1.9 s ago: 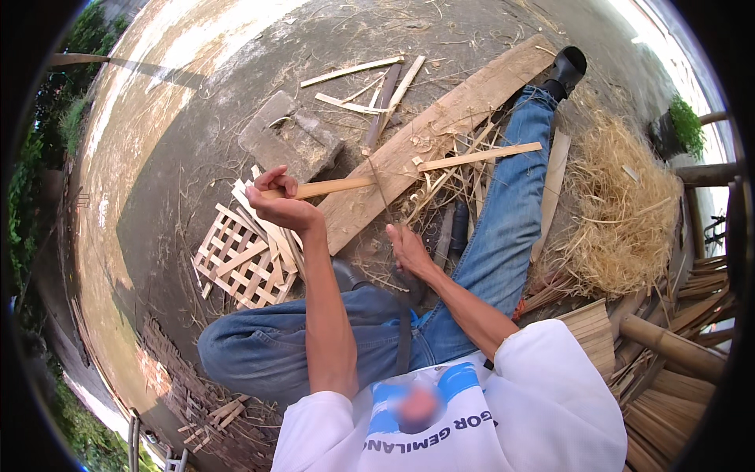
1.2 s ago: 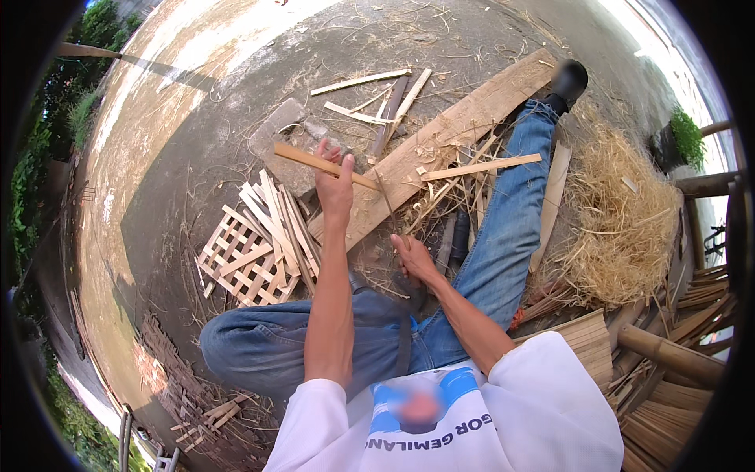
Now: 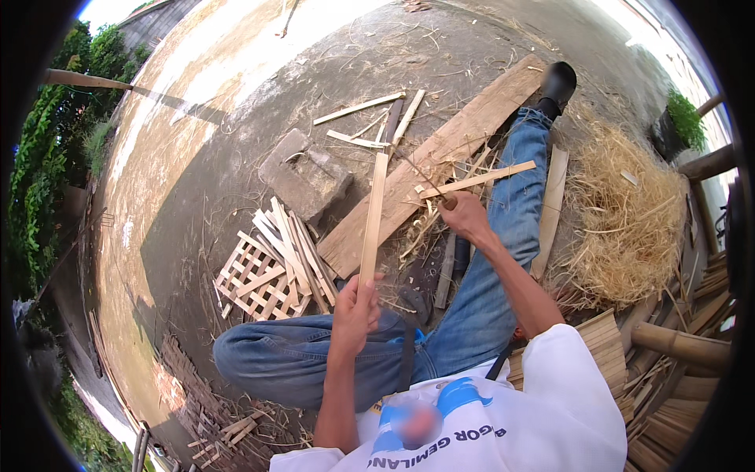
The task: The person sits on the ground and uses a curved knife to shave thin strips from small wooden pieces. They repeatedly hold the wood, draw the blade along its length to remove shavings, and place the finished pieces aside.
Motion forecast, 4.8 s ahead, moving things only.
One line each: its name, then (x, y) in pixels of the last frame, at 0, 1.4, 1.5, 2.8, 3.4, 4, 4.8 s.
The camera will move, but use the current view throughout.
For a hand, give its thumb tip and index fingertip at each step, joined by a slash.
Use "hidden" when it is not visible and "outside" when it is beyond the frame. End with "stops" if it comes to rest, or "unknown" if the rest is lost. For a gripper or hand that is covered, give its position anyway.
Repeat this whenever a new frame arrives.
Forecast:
curved knife with wooden handle: (427, 181) (428, 137) (425, 158) (373, 122) (385, 179) stops
flat tan bamboo strip: (373, 224) (384, 231) (383, 233) (385, 202) (376, 198) (378, 197) (384, 193)
left hand: (372, 280)/(384, 279) (375, 305)/(384, 296) (375, 304)/(384, 295) (402, 205)/(395, 180) (387, 199)/(378, 181) (389, 198)/(378, 179) (393, 199)/(385, 177)
right hand: (441, 209)/(451, 214) (424, 187)/(434, 195) (424, 197)/(436, 203) (386, 191)/(382, 176) (407, 208)/(397, 220) (404, 207)/(387, 213) (402, 210)/(391, 190)

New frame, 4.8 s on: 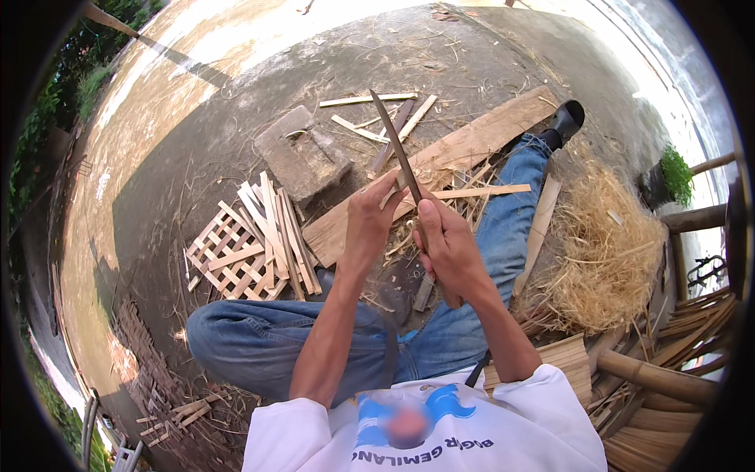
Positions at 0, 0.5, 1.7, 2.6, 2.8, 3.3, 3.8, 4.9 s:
curved knife with wooden handle: (407, 172) (409, 170) (387, 174) (373, 146) (379, 162) (386, 181) (373, 187) (383, 189)
flat tan bamboo strip: (395, 186) (397, 187) (386, 187) (385, 165) (384, 175) (402, 163) (377, 157) (396, 146)
thin pale split bamboo strip: hidden hidden hidden hidden hidden (383, 150) (348, 167) (373, 141)
left hand: (403, 194)/(398, 171) (405, 194)/(402, 171) (368, 192)/(369, 203) (378, 142)/(370, 154) (377, 144)/(370, 162) (394, 142)/(374, 159) (384, 149)/(374, 144) (408, 130)/(396, 132)
right hand: (423, 205)/(409, 185) (428, 202)/(416, 180) (404, 211)/(395, 197) (393, 195)/(395, 155) (392, 198)/(399, 193) (395, 213)/(404, 219) (383, 221)/(396, 220) (394, 214)/(406, 220)

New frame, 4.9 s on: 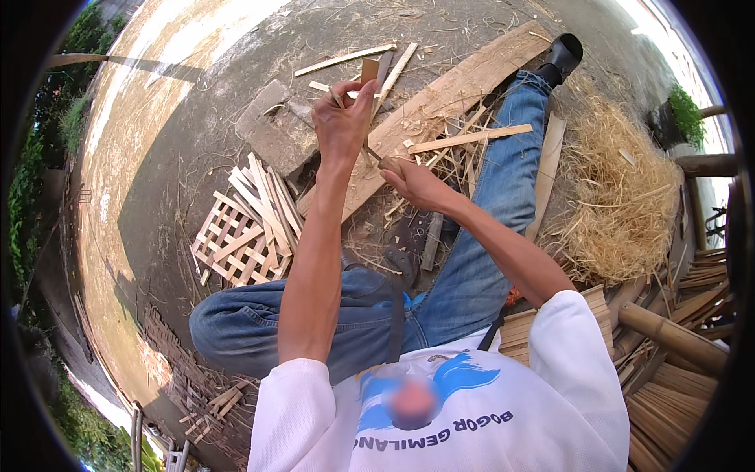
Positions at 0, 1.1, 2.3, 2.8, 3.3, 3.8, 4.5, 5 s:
curved knife with wooden handle: (368, 150) (386, 153) (375, 127) (376, 125) (377, 126) (374, 129) (378, 125) (393, 115)
flat tan bamboo strip: (367, 104) (332, 140) (372, 146) (374, 148) (377, 147) (375, 146) (376, 145) (381, 136)
thin pale split bamboo strip: (340, 104) hidden (317, 131) stops
left hand: (375, 84)/(365, 89) (332, 99)/(340, 100) (382, 153)/(375, 135) (386, 153)/(380, 135) (384, 155)/(379, 134) (386, 152)/(380, 133) (388, 152)/(380, 132) (391, 150)/(375, 123)
right hand: (383, 173)/(399, 178) (402, 185)/(406, 201) (402, 155)/(386, 179) (401, 157)/(380, 170) (399, 157)/(380, 169) (395, 155)/(384, 156) (400, 147)/(396, 175) (412, 134)/(415, 174)

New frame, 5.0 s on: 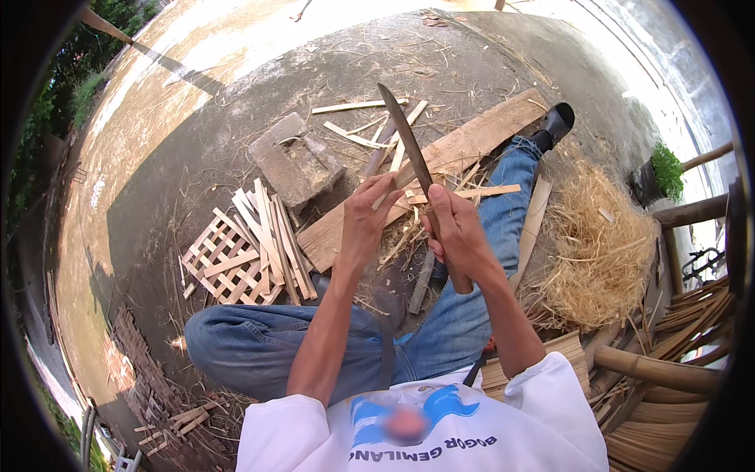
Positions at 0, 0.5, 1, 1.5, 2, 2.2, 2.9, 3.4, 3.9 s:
curved knife with wooden handle: (419, 165) (410, 165) (390, 162) (381, 157) (363, 159) (364, 170) (360, 197) (348, 196) (367, 200)
flat tan bamboo strip: (398, 183) (393, 187) (390, 188) (384, 171) (378, 166) (381, 164) (375, 178) (344, 179) (357, 171)
left hand: (405, 197)/(394, 170) (396, 204)/(384, 181) (345, 182)/(346, 199) (344, 165)/(348, 160) (396, 154)/(386, 144) (398, 158)/(391, 149) (393, 169)/(386, 157) (349, 161)/(341, 159) (382, 164)/(372, 162)
right hand: (434, 185)/(429, 220) (424, 187)/(424, 216) (407, 191)/(402, 200) (395, 184)/(392, 185) (388, 185)/(393, 213) (384, 190)/(391, 218) (374, 215)/(377, 230) (367, 212)/(378, 242) (380, 210)/(387, 229)

